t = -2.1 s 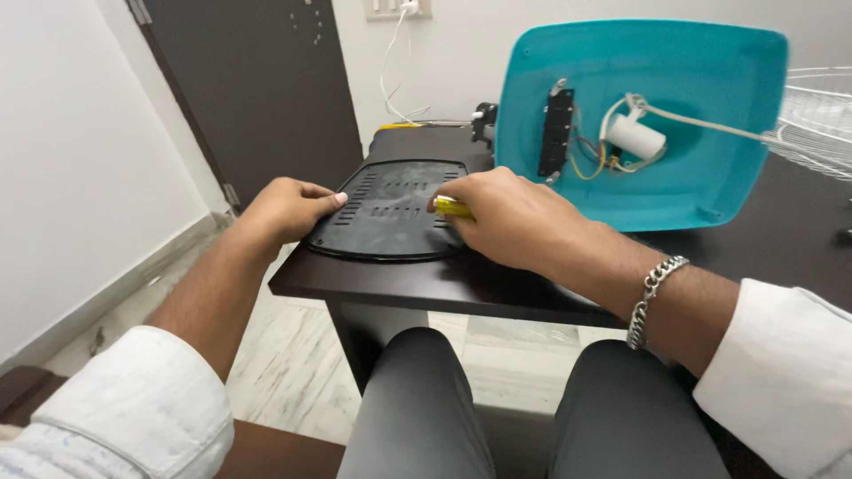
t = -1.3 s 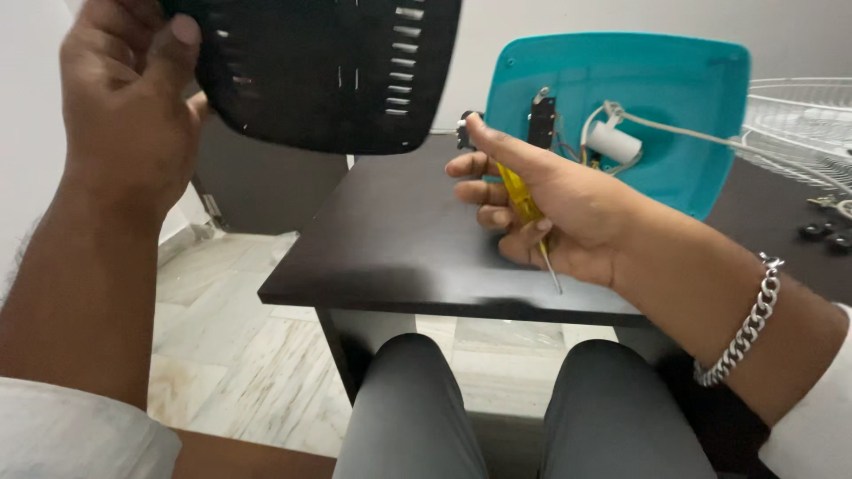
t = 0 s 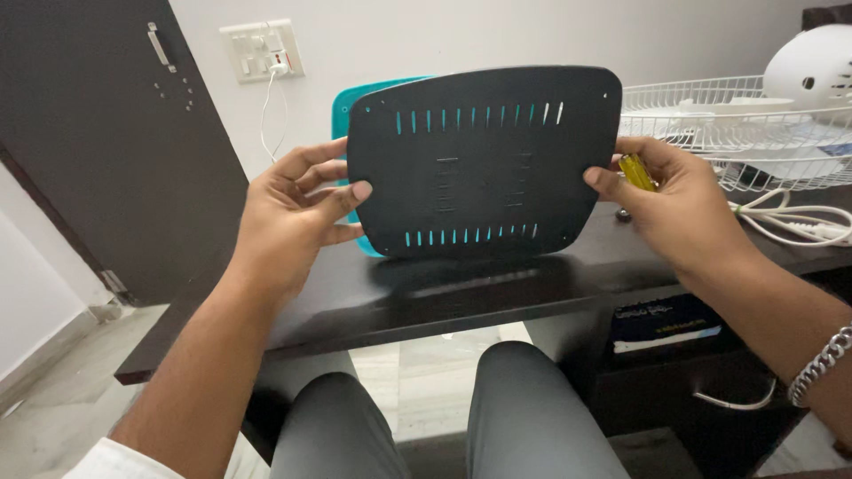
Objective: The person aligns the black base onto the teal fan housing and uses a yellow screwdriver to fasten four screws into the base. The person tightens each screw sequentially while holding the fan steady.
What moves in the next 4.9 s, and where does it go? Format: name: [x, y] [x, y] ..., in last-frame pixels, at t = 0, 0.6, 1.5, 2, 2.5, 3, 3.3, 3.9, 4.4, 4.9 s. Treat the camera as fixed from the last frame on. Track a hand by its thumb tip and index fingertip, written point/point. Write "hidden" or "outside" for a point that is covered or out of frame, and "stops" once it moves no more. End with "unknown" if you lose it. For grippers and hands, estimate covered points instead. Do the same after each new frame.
black vented base plate: [482, 166] [444, 159] [440, 162] [434, 147] [312, 204] [327, 121] [301, 153] [427, 188] [443, 164] [441, 164]
yellow screwdriver: [638, 174] [591, 146] [584, 150] [600, 150] [533, 238] [485, 241] [578, 153] [594, 169] [608, 141] [596, 143]
left hand: [365, 188]/[355, 146] [351, 166]/[334, 143] [337, 161]/[329, 144] [304, 153]/[298, 133] [135, 239]/[199, 193] [303, 227]/[323, 230] [167, 152]/[178, 132] [334, 194]/[308, 165] [346, 183]/[326, 153] [346, 180]/[328, 160]
right hand: [587, 175]/[588, 155] [555, 151]/[555, 134] [543, 160]/[549, 138] [538, 165]/[549, 125] [459, 255]/[463, 223] [414, 236]/[412, 223] [517, 150]/[515, 141] [540, 190]/[538, 164] [551, 153]/[556, 131] [544, 153]/[549, 134]

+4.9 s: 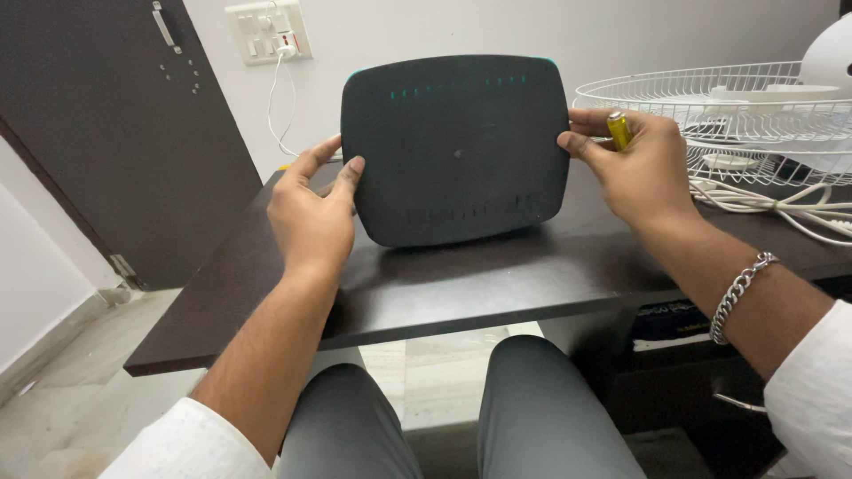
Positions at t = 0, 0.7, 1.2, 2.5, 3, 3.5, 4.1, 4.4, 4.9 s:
black vented base plate: [457, 152] [460, 149] [464, 149] [438, 156] [446, 155] [446, 159] [445, 158] [444, 155] [436, 156]
yellow screwdriver: [619, 132] [615, 126] [614, 114] [565, 118] [577, 119] [575, 127] [576, 127] [597, 114] [732, 161]
left hand: [358, 166]/[340, 146] [361, 154]/[350, 137] [370, 164]/[354, 135] [349, 112]/[364, 144] [361, 89]/[343, 109] [414, 70]/[370, 74] [404, 71]/[362, 82] [404, 66]/[360, 76] [396, 75]/[364, 75]
right hand: [564, 141]/[569, 122] [564, 130]/[567, 124] [570, 114]/[576, 108] [528, 104]/[536, 146] [542, 104]/[543, 144] [538, 110]/[542, 150] [536, 111]/[549, 156] [549, 112]/[562, 113] [684, 201]/[691, 197]

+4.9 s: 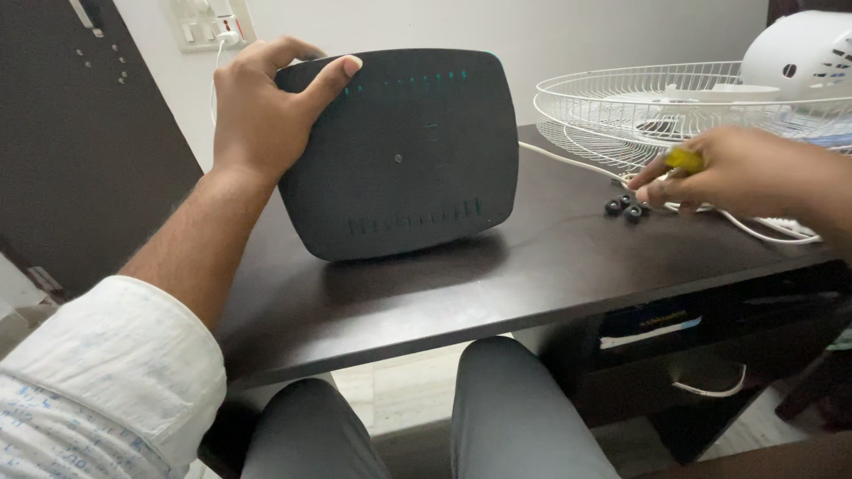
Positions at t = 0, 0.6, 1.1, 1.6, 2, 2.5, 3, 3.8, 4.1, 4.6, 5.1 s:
yellow screwdriver: [683, 161] [672, 179] [655, 135] [572, 96] [570, 91] [580, 81] [567, 76] [566, 68] [561, 72] [561, 79] [600, 73]
black rubber foot with screw: [634, 213] [635, 217] [594, 163] [509, 92] [506, 84] [514, 69] [500, 75] stops
left hand: [353, 71]/[320, 71] [354, 68]/[325, 68] [358, 68]/[320, 71] [381, 98]/[335, 57] [455, 120]/[405, 59] [485, 109]/[422, 51] [482, 105]/[421, 49] [484, 107]/[425, 51] [484, 106]/[425, 50] [489, 95]/[473, 44] [497, 94]/[489, 57]
right hand: [640, 200]/[646, 196] [644, 222]/[646, 207] [608, 171]/[609, 163] [519, 97]/[510, 91] [511, 88]/[506, 85] [518, 73]/[513, 69] [506, 77]/[501, 73] [506, 76]/[504, 73] [504, 76]/[508, 70] [502, 75]/[506, 81] [563, 54]/[553, 50]

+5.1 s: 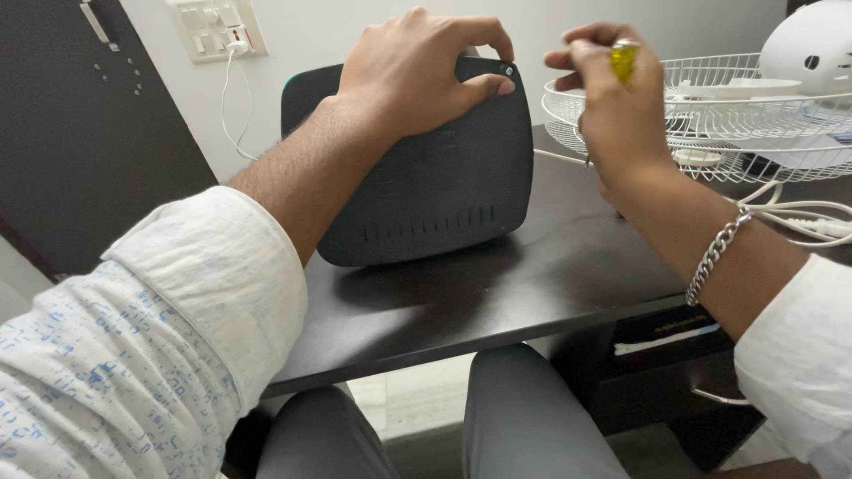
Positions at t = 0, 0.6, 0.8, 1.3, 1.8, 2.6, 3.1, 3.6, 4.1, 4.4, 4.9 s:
yellow screwdriver: [622, 65] [594, 102] [589, 99] [584, 98] [561, 81] [542, 79] [535, 74] [540, 67] [544, 66] [540, 65] [537, 72]
left hand: [511, 91]/[502, 53] [512, 86]/[509, 53] [511, 86]/[510, 53] [510, 89]/[508, 55] [515, 87]/[503, 59] [503, 74]/[497, 59] [509, 70]/[502, 59] [521, 79]/[513, 57] stops
right hand: [581, 47]/[569, 42] [553, 81]/[557, 77] [552, 90]/[559, 71] [551, 92]/[549, 76] [514, 94]/[532, 70] [492, 95]/[516, 46] [553, 109]/[515, 99] [551, 86]/[543, 56] [531, 92]/[517, 81] [546, 78]/[521, 54] [540, 91]/[534, 65]

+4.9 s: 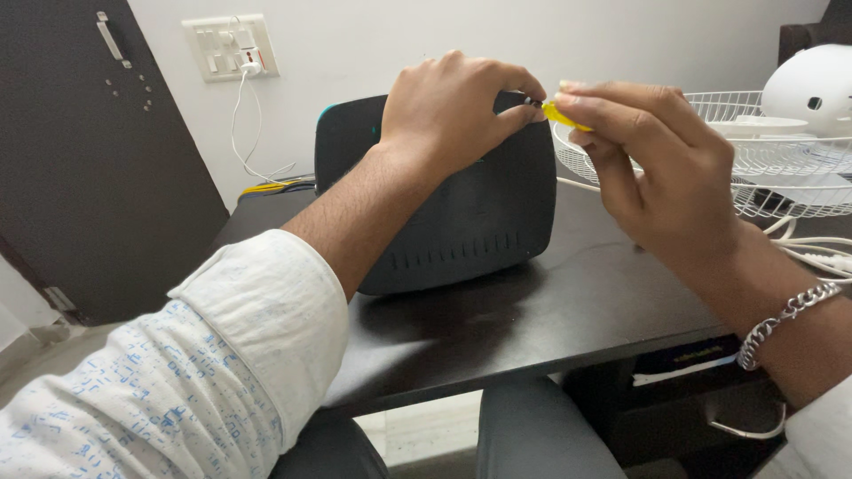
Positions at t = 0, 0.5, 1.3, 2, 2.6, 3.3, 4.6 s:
right hand: [566, 133]/[561, 109] [583, 122]/[559, 100] [568, 132]/[571, 93] [564, 143]/[553, 107] [587, 106]/[577, 75] [568, 129]/[565, 89] [551, 126]/[557, 83]

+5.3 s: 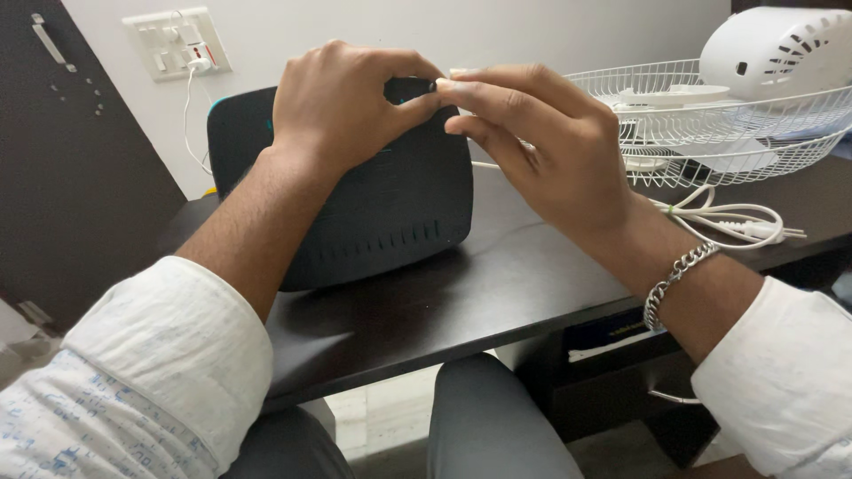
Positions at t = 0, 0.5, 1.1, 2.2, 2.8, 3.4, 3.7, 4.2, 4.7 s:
yellow screwdriver: [456, 96] [456, 100] [464, 96] [475, 89] [463, 102] [494, 76] [474, 116] [468, 95] [470, 100]
right hand: [454, 131]/[453, 98] [457, 127]/[453, 90] [473, 114]/[456, 69] [501, 100]/[489, 76] [503, 122]/[459, 70] [507, 84]/[502, 38] [479, 143]/[475, 109] [465, 135]/[459, 112] [462, 129]/[463, 81]

